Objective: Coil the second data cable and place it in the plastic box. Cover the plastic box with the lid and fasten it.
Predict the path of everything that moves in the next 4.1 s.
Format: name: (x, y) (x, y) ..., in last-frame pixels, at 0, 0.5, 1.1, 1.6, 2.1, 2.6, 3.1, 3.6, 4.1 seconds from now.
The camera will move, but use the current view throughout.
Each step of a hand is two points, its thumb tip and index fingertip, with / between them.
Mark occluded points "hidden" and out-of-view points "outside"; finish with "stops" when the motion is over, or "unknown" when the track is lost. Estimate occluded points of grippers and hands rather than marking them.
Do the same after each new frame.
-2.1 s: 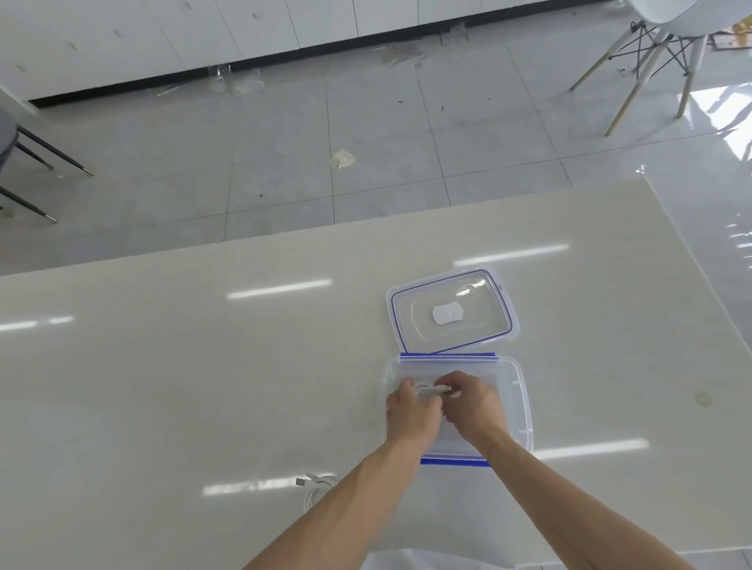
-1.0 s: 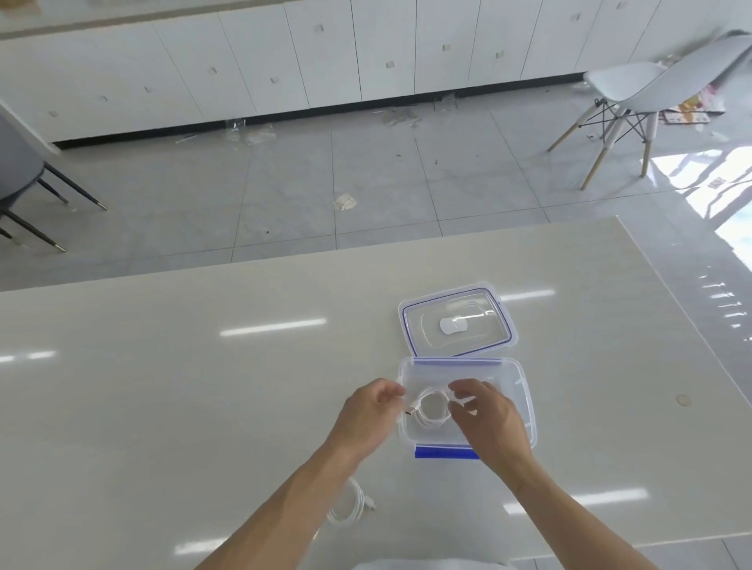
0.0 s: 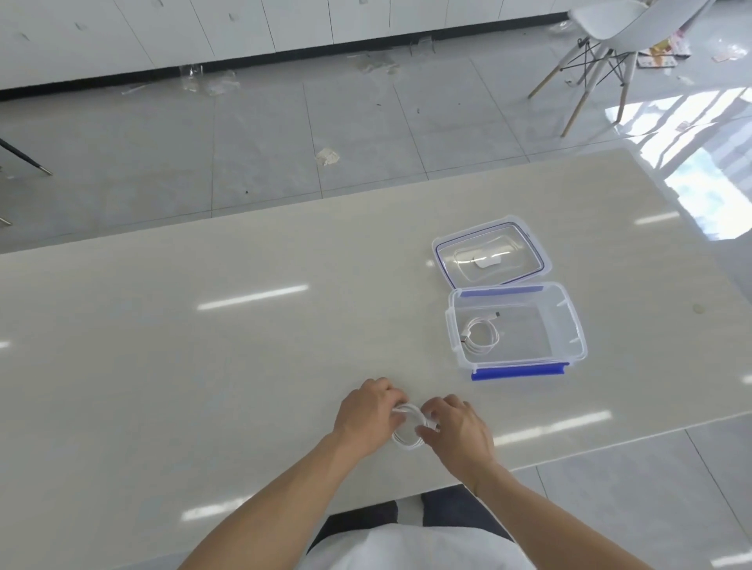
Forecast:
coiled white data cable: (409, 427) (408, 422) (475, 369) (535, 326) (526, 332) stops
left hand: (402, 409)/(404, 399) (397, 408)/(398, 402) (466, 351)/(459, 351) (520, 307)/(516, 305) (511, 315)/(510, 312) (518, 314)/(515, 309) (484, 290)/(486, 290) (439, 276)/(432, 273) (445, 273)/(428, 261)
right hand: (418, 422)/(422, 408) (419, 418)/(420, 410) (496, 366)/(495, 361) (551, 322)/(547, 321) (558, 334)/(540, 329) (553, 335)/(536, 327) (581, 286)/(567, 284) (555, 266)/(551, 259) (541, 256)/(534, 242)

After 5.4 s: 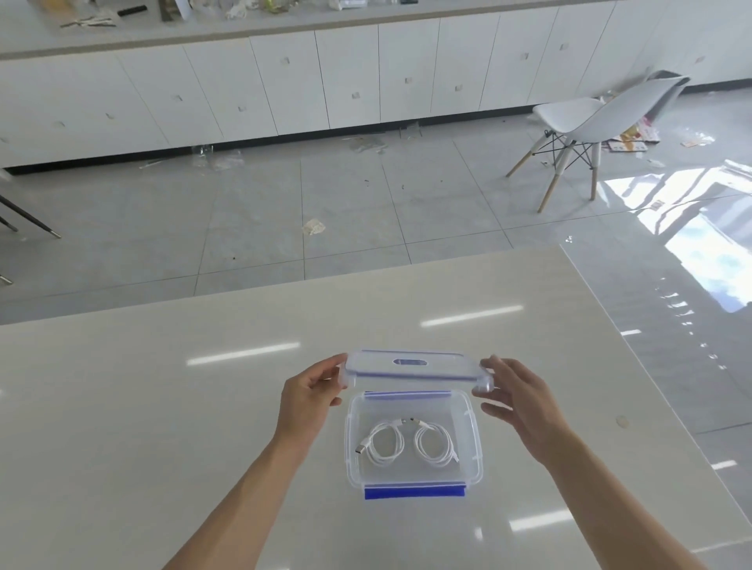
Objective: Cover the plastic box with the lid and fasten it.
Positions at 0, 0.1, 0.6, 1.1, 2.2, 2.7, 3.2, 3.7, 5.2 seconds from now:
clear plastic lid with blue seal: (412, 368) (414, 381) (408, 435) (413, 435) (359, 467) (353, 473) stops
left hand: (344, 376)/(348, 356) (339, 397)/(351, 375) (349, 450)/(338, 423) (360, 447)/(344, 423) (300, 477)/(298, 466) (295, 482)/(290, 472) (313, 437)/(311, 441) (318, 442)/(318, 441) (310, 443)/(295, 418)
right hand: (489, 362)/(479, 368) (483, 387)/(482, 385) (471, 436)/(473, 417) (472, 438)/(476, 415) (415, 466)/(419, 450) (409, 467)/(413, 457) (388, 425)/(395, 417) (382, 432)/(381, 425) (388, 436)/(397, 406)

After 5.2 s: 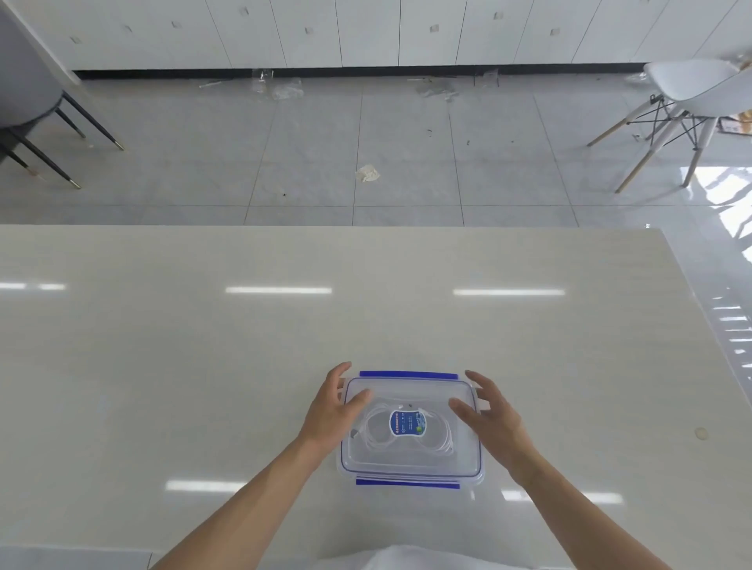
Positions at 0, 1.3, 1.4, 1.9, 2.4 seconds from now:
left hand: (371, 390)/(356, 364) (374, 503)/(355, 424) (370, 508)/(370, 438) (369, 493)/(373, 452) (371, 485)/(371, 453)
right hand: (451, 400)/(461, 372) (459, 459)/(462, 458) (458, 458)/(463, 457) (444, 496)/(458, 442) (449, 484)/(447, 456)

